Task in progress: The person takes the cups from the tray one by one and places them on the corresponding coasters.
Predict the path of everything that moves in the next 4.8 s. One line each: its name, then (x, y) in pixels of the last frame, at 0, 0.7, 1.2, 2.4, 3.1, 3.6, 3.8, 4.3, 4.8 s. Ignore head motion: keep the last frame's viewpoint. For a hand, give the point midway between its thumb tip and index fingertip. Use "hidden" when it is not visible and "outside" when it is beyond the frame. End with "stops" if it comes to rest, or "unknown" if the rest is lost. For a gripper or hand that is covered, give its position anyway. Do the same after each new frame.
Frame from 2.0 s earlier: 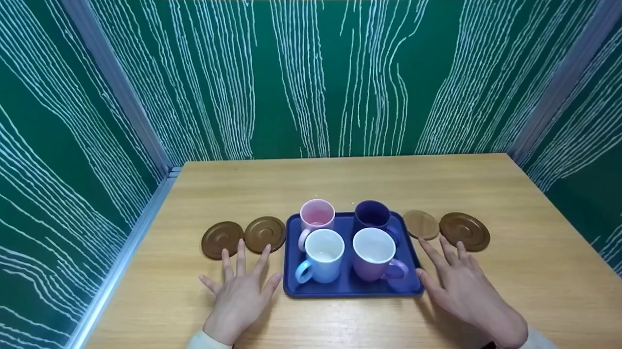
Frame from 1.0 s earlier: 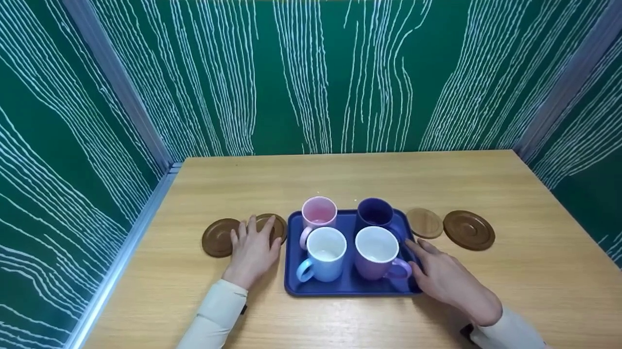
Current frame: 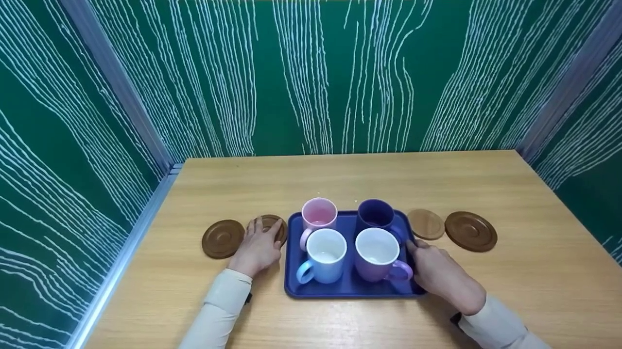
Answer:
dark brown round coaster: (267, 233) (267, 232) (267, 225) (265, 210) (270, 202) (276, 199) (278, 199) (286, 196) (294, 195)
left hand: (292, 229) (293, 227) (293, 221) (289, 206) (294, 199) (295, 200) (296, 199) (304, 197) (308, 197)

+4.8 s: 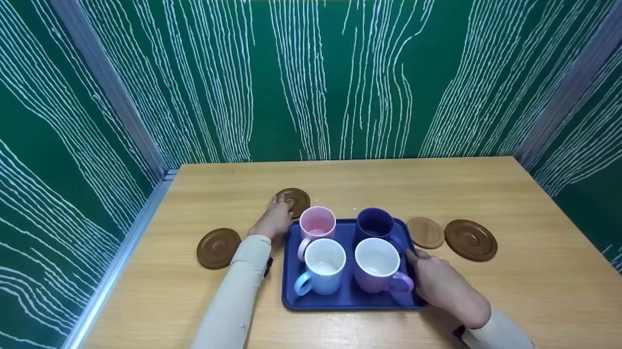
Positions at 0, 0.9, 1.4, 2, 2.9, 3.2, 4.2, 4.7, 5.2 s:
dark brown round coaster: (292, 203) (303, 201) stops
left hand: (306, 205) (315, 206) (316, 205) (305, 192) (298, 218) (303, 240) (304, 253) stops

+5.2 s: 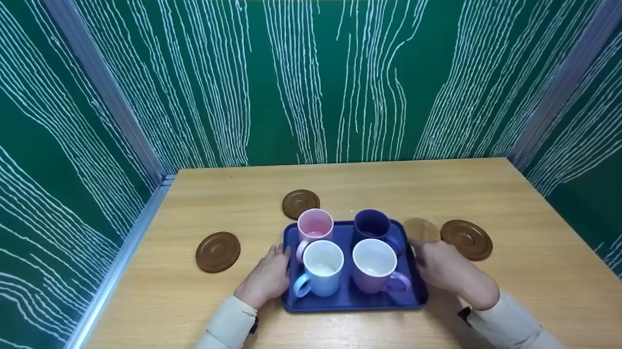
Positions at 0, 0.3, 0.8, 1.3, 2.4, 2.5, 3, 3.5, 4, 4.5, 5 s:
light wooden round coaster: (421, 233) (421, 233) (421, 233) (422, 233) (422, 232) (422, 231) (421, 227) (419, 219) (416, 214) (412, 210) (408, 202)
right hand: (424, 253) (431, 224) (431, 222) (425, 227) (423, 233) (423, 233) (420, 225) (420, 221) (420, 217) (414, 206) (409, 198)

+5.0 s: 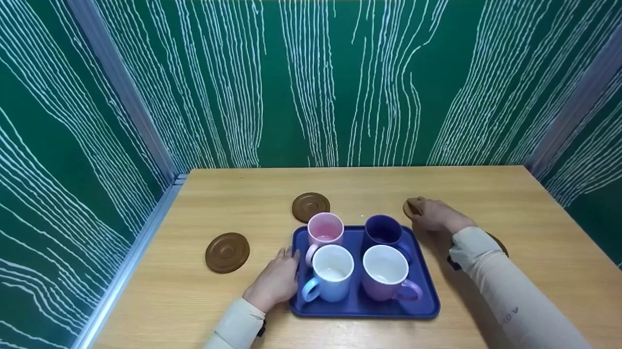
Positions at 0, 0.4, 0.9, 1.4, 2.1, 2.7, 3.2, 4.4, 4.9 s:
light wooden round coaster: (420, 209) (412, 206) (400, 204) (390, 202) (381, 202) stops
right hand: (421, 205) (415, 204) (405, 203) (398, 203) (393, 203) (391, 205) (400, 192) (427, 233) (427, 254)

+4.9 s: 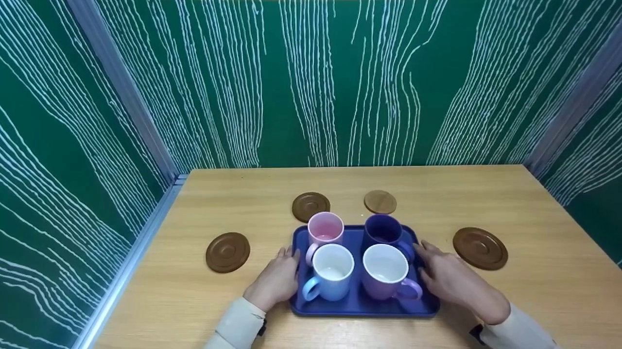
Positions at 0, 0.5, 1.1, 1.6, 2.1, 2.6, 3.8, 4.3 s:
left hand: (310, 258) (311, 258) (312, 258) (311, 258) (310, 256) (293, 236) (260, 242) (256, 243)

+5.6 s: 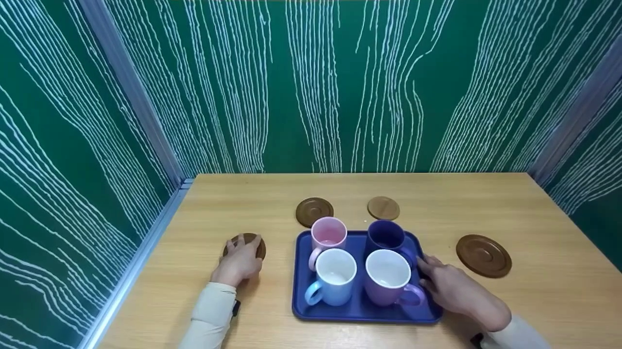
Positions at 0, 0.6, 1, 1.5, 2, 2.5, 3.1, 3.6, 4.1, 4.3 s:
dark brown round coaster: (244, 251) (253, 240) (255, 232) (258, 224) (259, 218) stops
left hand: (273, 244) (281, 234) (281, 228) (283, 220) (284, 214) (285, 211) (287, 207) (280, 200) (286, 207) (292, 216)

